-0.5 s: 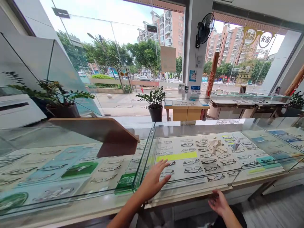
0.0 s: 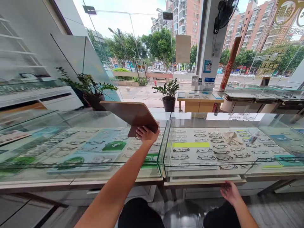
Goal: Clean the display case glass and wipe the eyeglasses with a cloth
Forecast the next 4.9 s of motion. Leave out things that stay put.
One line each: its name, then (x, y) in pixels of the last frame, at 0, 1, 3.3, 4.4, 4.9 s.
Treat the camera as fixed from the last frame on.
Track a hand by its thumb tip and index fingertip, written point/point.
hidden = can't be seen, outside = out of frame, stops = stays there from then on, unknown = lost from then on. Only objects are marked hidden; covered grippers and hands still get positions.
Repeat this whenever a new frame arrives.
wooden tabletop mirror: (134, 117) (126, 108) stops
beige cleaning cloth: (231, 138) (231, 138) (147, 141) stops
display case drawer: (205, 181) (202, 189) (208, 194) stops
black-framed eyeglasses: hidden hidden (223, 162) (219, 195) (208, 149)
left hand: (158, 129)/(142, 126) (151, 118)/(135, 116) (139, 139)/(136, 141) unknown
right hand: (224, 180)/(226, 182) (230, 198)/(232, 202) (229, 167)/(225, 164) (228, 195)/(224, 195) (215, 148)/(214, 150)

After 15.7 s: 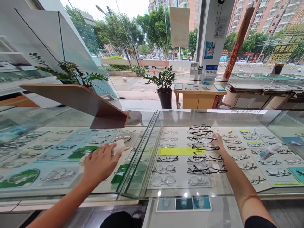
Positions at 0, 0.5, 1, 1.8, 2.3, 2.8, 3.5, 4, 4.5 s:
beige cleaning cloth: (117, 147) (126, 142) (130, 141) (128, 142) (113, 150) (113, 150) (129, 140) stops
thin-rimmed eyeglasses with tag: hidden (196, 160) (164, 193) (200, 122) (200, 122) (201, 126) stops
clear-framed eyeglasses with dark arms: hidden hidden hidden hidden hidden hidden (197, 165) (197, 167) outside
left hand: (118, 149)/(116, 145) (128, 144)/(125, 140) (133, 144)/(130, 139) (132, 143)/(130, 137) unknown

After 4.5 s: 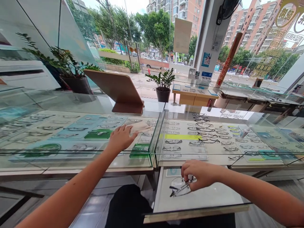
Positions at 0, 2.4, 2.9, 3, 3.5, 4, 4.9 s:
clear-framed eyeglasses with dark arms: (181, 187) (184, 134) stops
light metal-framed eyeglasses: hidden hidden hidden hidden (181, 169) (180, 132) (186, 126)
left hand: (136, 131)/(131, 126) (130, 135)/(126, 131) (131, 134)/(126, 130) (131, 134)/(127, 130) (130, 130)/(130, 131) (128, 127)/(128, 130) (130, 127)/(129, 130)

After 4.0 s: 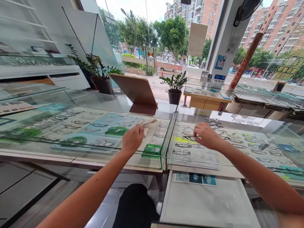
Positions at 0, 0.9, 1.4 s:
light metal-framed eyeglasses: (191, 137) (196, 130) (194, 130)
right hand: (195, 137)/(194, 140) (199, 131)/(197, 130) (196, 131)/(193, 129)

